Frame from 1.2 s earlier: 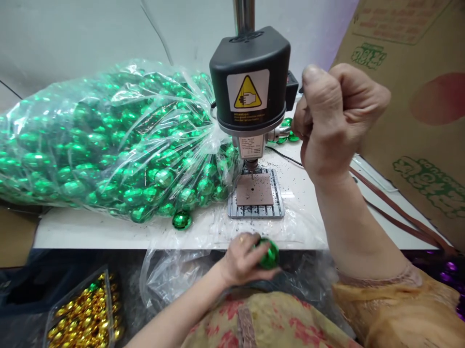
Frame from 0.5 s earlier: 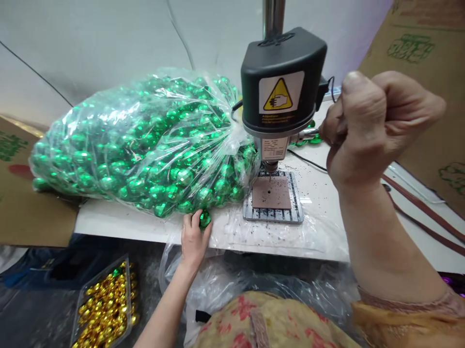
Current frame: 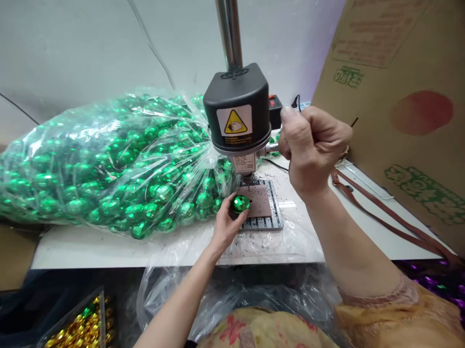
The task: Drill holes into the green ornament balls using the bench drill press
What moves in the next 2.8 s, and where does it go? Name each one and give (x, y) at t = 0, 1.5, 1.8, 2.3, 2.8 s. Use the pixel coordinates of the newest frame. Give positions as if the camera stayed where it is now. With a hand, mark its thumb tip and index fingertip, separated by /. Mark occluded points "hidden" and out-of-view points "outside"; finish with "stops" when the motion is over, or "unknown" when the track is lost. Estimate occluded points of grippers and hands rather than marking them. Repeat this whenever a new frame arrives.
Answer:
green ornament ball: (240, 205) (246, 193) (253, 193) (250, 194) (249, 194)
drill press lever with red knob: (286, 138) (285, 127) (284, 126) (282, 152) (277, 157)
left hand: (247, 209)/(238, 194) (250, 197)/(241, 184) (257, 201)/(248, 187) stops
right hand: (286, 105)/(293, 152) (275, 74)/(294, 122) (278, 75)/(294, 123) (284, 135)/(299, 170) (285, 153)/(301, 183)

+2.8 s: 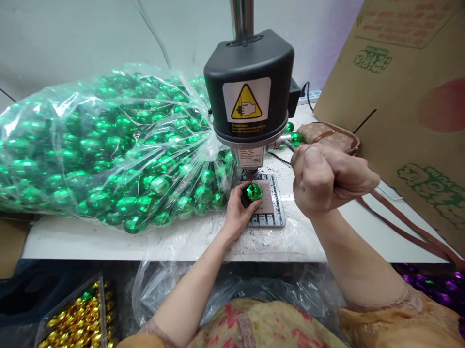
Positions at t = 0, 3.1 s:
drill press lever with red knob: (296, 153) (284, 106)
right hand: (306, 148)/(318, 183) (277, 148)/(282, 140)

